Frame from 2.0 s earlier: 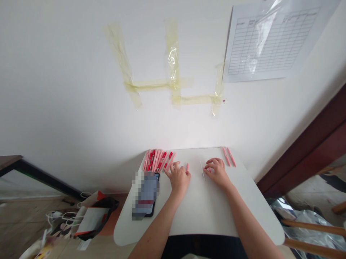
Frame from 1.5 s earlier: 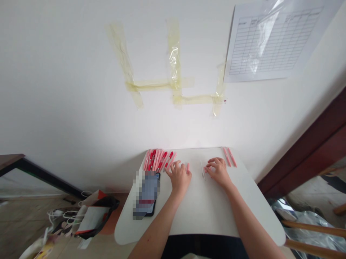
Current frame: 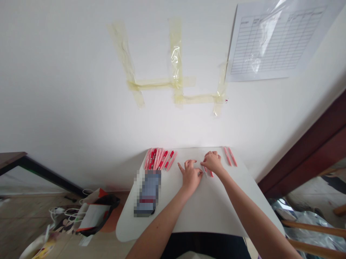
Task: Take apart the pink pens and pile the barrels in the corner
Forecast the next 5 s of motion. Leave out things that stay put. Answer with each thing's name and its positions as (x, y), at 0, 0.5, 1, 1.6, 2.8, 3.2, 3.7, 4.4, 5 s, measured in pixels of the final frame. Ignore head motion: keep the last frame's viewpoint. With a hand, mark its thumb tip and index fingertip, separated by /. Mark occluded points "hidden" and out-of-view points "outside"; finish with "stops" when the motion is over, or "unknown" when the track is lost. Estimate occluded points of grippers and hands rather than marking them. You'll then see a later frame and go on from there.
thin white pen refill: (204, 169) (204, 172) (203, 169) (202, 164) (204, 166) (202, 165) (197, 168) (198, 167) (201, 163)
left hand: (202, 174)/(203, 175) (191, 172)/(192, 173) (188, 172)/(189, 172) (190, 172)/(191, 172) (196, 174)/(198, 174) (194, 171)/(195, 172) (189, 169)/(190, 169) (188, 170)/(187, 165) (185, 172)/(186, 171)
right hand: (202, 163)/(204, 165) (202, 164)/(204, 161) (206, 163)/(203, 162) (202, 158)/(202, 160) (210, 158)/(209, 158) (208, 159)/(208, 161) (205, 168)/(205, 169) (206, 167)/(205, 168) (210, 164)/(208, 165)

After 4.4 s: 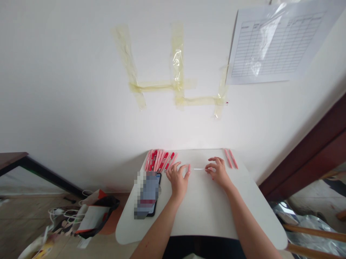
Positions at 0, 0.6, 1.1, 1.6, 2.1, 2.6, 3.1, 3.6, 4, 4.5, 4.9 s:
pink pen grip section: (189, 169) (190, 170) (189, 168) (191, 170) (194, 171) (195, 175) (192, 171) (187, 172) (187, 171) (189, 172) hidden
thin white pen refill: (198, 169) (202, 164) (202, 165) (201, 168) (201, 170) (200, 171) (196, 163) (188, 164) (187, 163) (188, 163) hidden
left hand: (188, 172)/(187, 167) (186, 174)/(187, 173) (184, 172)/(185, 171) (185, 173)/(187, 172) (190, 173)/(191, 173) (193, 176)/(193, 176) (190, 174)/(189, 175) (186, 173)/(186, 177) (187, 174)/(186, 176) (190, 175)/(189, 172) (204, 177)/(205, 173)
right hand: (207, 169)/(206, 170) (210, 166)/(209, 167) (212, 166)/(210, 166) (209, 166)/(208, 167) (205, 167)/(204, 169) (204, 168)/(202, 169) (208, 166)/(206, 158) (211, 165)/(209, 161) (212, 165)/(210, 162) (210, 168)/(209, 168) (210, 169)/(207, 168)

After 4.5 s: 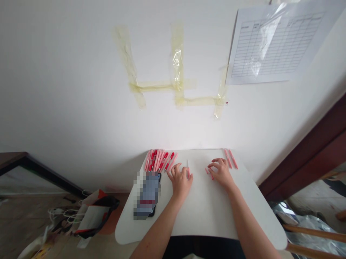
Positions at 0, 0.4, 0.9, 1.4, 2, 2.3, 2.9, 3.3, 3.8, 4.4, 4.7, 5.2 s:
pink pen grip section: (189, 172) hidden hidden hidden (197, 171) (199, 173) (207, 175) stops
thin white pen refill: (188, 163) hidden hidden hidden (196, 163) (199, 165) (206, 165) stops
small pink pen plunger: (207, 171) (207, 171) (207, 171) (206, 170) (204, 170) (203, 170) stops
left hand: (190, 175)/(189, 172) (203, 177)/(204, 173) (207, 172)/(206, 171) (204, 171)/(204, 172) (198, 171)/(199, 171) (199, 172)/(199, 171) (197, 172)/(198, 171) (198, 172)/(199, 171) stops
right hand: (210, 168)/(208, 168) (210, 169)/(207, 168) (212, 170)/(207, 168) (210, 170)/(206, 169) (207, 169)/(204, 167) (207, 169)/(203, 168) stops

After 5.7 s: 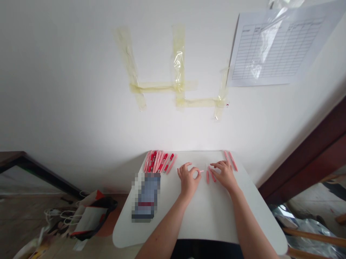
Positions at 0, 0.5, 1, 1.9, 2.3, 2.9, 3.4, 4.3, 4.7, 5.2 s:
pink pen grip section: (208, 177) (208, 177) (208, 177) (208, 177) (208, 177) (208, 177) (208, 177) (205, 176) (203, 174) (194, 168)
pink pen barrel with red clip: (213, 176) (212, 171) (211, 171) (212, 166) (211, 166) (204, 166) (201, 167) (212, 161) stops
left hand: (198, 173)/(199, 172) (198, 173)/(199, 172) (198, 173)/(199, 173) (201, 173)/(202, 173) (201, 173)/(202, 173) (196, 169)/(197, 168) (194, 167)/(197, 164) (208, 180)/(203, 178) (203, 174)/(201, 177) (191, 171)/(192, 170)
right hand: (211, 169)/(210, 165) (211, 171)/(209, 166) (212, 173)/(207, 166) (214, 162)/(219, 161) (213, 162)/(218, 161) (210, 165)/(211, 162) (206, 169)/(204, 169) (212, 164)/(212, 164) (213, 164)/(213, 164) (216, 164)/(215, 162)

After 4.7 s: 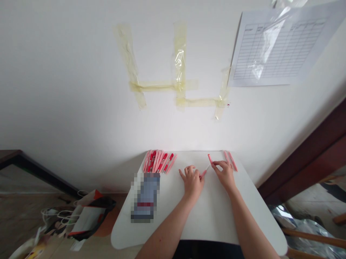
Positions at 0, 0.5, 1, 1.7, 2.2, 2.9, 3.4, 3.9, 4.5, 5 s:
pink pen grip section: (204, 174) (195, 169) (191, 166) (193, 167) (193, 167) stops
thin white pen refill: (208, 168) (203, 164) (201, 163) (200, 166) hidden hidden hidden hidden hidden hidden
pink pen barrel with red clip: (211, 161) (212, 160) (212, 163) (208, 165) (205, 166) (206, 165) (206, 165) (206, 164) (206, 164) (208, 167)
left hand: (203, 174)/(201, 177) (191, 172)/(191, 171) (185, 168)/(187, 167) (187, 168)/(189, 167) (189, 168)/(190, 168) (189, 167)/(191, 166) stops

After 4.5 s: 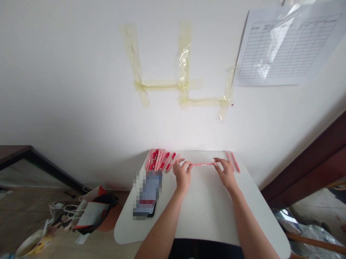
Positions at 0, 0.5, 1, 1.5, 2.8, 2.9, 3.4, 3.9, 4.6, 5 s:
right hand: (215, 164)/(213, 161) (217, 164)/(216, 172) (214, 166)/(213, 162) (211, 167)/(212, 165) (214, 166)/(214, 164) (214, 166)/(214, 165) (216, 164)/(216, 171) (217, 165)/(216, 167) (216, 165)/(217, 169) (216, 164)/(217, 172)

